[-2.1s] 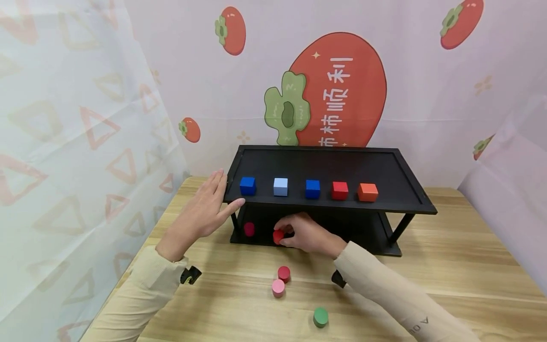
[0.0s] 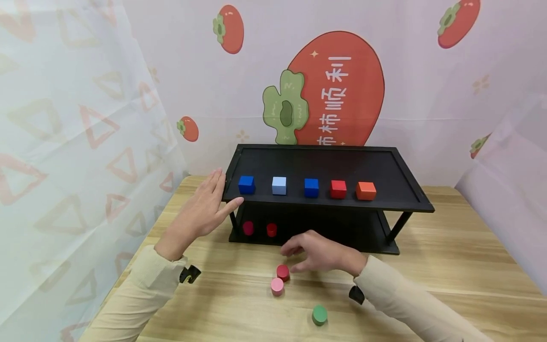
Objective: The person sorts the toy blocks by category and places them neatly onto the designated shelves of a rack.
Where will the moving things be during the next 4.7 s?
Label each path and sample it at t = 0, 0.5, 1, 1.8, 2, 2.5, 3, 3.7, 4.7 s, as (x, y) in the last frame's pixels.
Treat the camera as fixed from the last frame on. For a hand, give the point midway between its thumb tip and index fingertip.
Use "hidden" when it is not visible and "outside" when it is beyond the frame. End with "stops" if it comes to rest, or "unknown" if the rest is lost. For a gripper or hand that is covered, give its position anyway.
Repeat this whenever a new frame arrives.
red cylinder block: (283, 273) (282, 272) (286, 265) (299, 231) stops
right hand: (285, 265) (281, 275) (285, 269) (298, 234) (299, 233) (298, 232) (307, 237) (324, 291) (318, 316)

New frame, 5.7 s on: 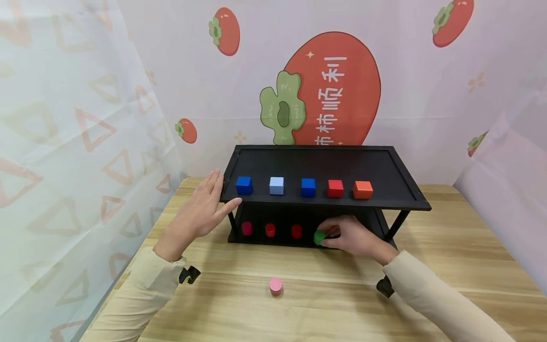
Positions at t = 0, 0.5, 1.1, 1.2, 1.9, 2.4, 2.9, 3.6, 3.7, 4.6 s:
pink cylinder block: (276, 286) (276, 286) (276, 286) (276, 286) (276, 286) (275, 285) (275, 285) (303, 273) (311, 270) (352, 237)
right hand: (320, 240) (322, 234) (323, 230) (322, 229) (290, 265) (275, 288) (273, 290) (300, 276) (308, 273) (351, 240)

